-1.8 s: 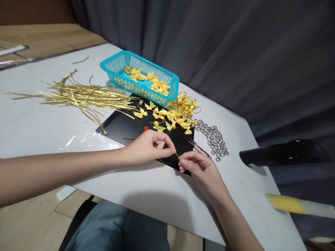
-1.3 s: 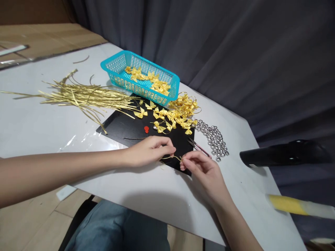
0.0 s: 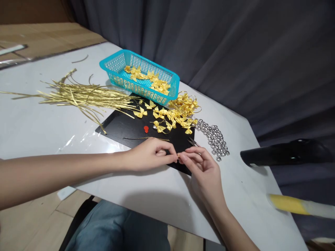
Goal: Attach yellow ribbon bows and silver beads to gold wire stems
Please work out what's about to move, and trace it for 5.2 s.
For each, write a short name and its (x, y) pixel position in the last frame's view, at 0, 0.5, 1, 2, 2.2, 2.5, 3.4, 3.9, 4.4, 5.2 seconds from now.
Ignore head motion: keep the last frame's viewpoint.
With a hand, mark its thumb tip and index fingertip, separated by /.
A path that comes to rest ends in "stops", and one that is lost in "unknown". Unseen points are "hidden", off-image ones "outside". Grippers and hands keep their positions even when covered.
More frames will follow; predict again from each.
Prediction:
thin gold thread: (178, 157) (179, 155) (179, 154) (178, 154) (177, 153) (173, 156) (178, 164) stops
left hand: (180, 158)/(175, 164) (179, 156)/(174, 162) (179, 155)/(174, 161) (177, 152)/(173, 158) (175, 149)/(171, 153) (177, 148)/(176, 133) (177, 163)/(174, 164) (178, 166)/(175, 167) (179, 166)/(175, 167) (180, 163)/(175, 165)
right hand: (183, 155)/(187, 152) (187, 154)/(191, 152) (189, 153)/(191, 149) (183, 158)/(190, 152) (185, 158)/(190, 152) (182, 160)/(187, 153) (182, 168)/(184, 156) stops

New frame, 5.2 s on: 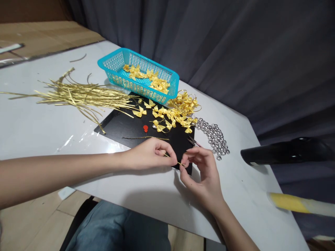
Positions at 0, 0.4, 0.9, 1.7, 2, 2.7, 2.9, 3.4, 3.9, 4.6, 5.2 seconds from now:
thin gold thread: (178, 163) (179, 163) (179, 165) (178, 171) (178, 171) (178, 167) (177, 165) (178, 165) (178, 165) (181, 168) (181, 168)
left hand: (179, 162)/(175, 165) (179, 163)/(175, 165) (178, 165)/(175, 167) (177, 172)/(174, 173) (176, 170)/(174, 171) (177, 167)/(174, 168) (176, 166)/(174, 167) (176, 165)/(175, 167) (177, 165)/(174, 166) (181, 170)/(177, 169) (179, 172)/(177, 171)
right hand: (182, 166)/(188, 154) (182, 167)/(188, 153) (191, 160)/(188, 158) (180, 170)/(181, 173) (182, 169)/(183, 172) (180, 167)/(180, 167) (178, 165)/(179, 166) (180, 166)/(181, 168) (182, 167)/(182, 167) (183, 168)/(181, 162) (181, 170)/(181, 168)

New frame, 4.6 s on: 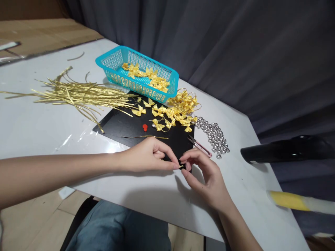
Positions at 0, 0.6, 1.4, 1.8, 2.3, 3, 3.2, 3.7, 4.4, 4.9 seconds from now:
thin gold thread: (181, 167) (181, 167) (182, 166) (180, 168) (180, 166) (180, 161) (180, 162) (179, 161) (180, 158) (178, 157)
left hand: (180, 169)/(177, 168) (179, 171)/(177, 170) (181, 169)/(179, 170) (181, 171)/(178, 171) (179, 167)/(173, 167) (181, 161)/(174, 162) (182, 161)/(174, 162) (182, 157)/(174, 159) (181, 155)/(173, 157) (179, 153)/(173, 156)
right hand: (183, 167)/(181, 161) (181, 169)/(181, 167) (182, 169)/(183, 164) (180, 168)/(181, 170) (181, 168)/(180, 164) (185, 166)/(184, 163) (181, 164)/(179, 160) (181, 166)/(179, 167) (187, 161)/(184, 167) (183, 161)/(179, 159)

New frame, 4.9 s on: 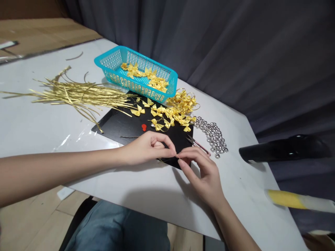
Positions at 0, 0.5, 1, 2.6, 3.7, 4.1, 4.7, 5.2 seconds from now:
thin gold thread: (176, 156) (182, 161) (177, 158) (164, 183) stops
left hand: (178, 153)/(171, 156) (181, 158)/(173, 159) (181, 157)/(173, 158) (167, 171)/(174, 171) unknown
right hand: (181, 160)/(178, 158) (195, 159)/(195, 164) (183, 162)/(178, 161) (179, 174)/(177, 177) (182, 167)/(181, 171) (177, 168)/(179, 174) (182, 169)/(182, 173) (187, 169)/(186, 170)

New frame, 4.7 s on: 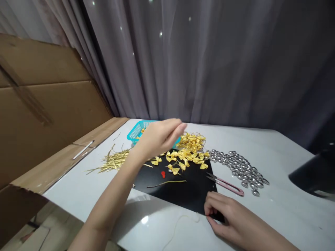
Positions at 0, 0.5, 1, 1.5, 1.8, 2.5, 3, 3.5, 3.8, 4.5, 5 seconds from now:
yellow ribbon bow: (164, 151) (165, 151) (192, 189) (194, 203) (199, 213) (201, 232) (206, 246) (206, 238) (204, 213) (206, 218) (204, 216)
right hand: (211, 216)/(211, 221) (217, 216)/(215, 218) (222, 219)/(218, 223) (201, 203)/(198, 202) (203, 210)/(206, 211) (211, 239)/(212, 239) outside (212, 241)/(219, 244) (207, 214)/(213, 222) (209, 215)/(218, 222) (208, 215)/(216, 223)

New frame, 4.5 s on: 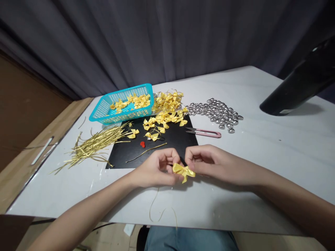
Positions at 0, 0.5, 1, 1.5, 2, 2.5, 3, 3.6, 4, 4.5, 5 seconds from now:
thin gold thread: (155, 197) (155, 197) (155, 197) (155, 197) (155, 197) (155, 197) (155, 197) (155, 197) (155, 197) (160, 184) (157, 182)
yellow ribbon bow: (184, 172) (182, 170) (183, 172) (184, 172) (181, 163) (182, 160) (182, 159) (173, 147) (180, 155) (178, 157) (178, 157)
left hand: (187, 182)/(173, 167) (183, 174)/(173, 167) (188, 183)/(173, 170) (187, 182)/(174, 169) (184, 161)/(173, 152) (182, 156)/(178, 146) (181, 154)/(180, 152) (174, 146)/(165, 149) (182, 152)/(172, 153) (177, 153)/(173, 154) (176, 154)/(173, 155)
right hand: (185, 169)/(194, 171) (185, 168)/(193, 172) (183, 172)/(194, 174) (187, 169)/(196, 173) (184, 163)/(189, 168) (185, 156)/(179, 157) (184, 158)/(185, 160) (196, 171)/(196, 176) (199, 178)/(202, 186) (183, 150)/(184, 154) (178, 150)/(178, 152)

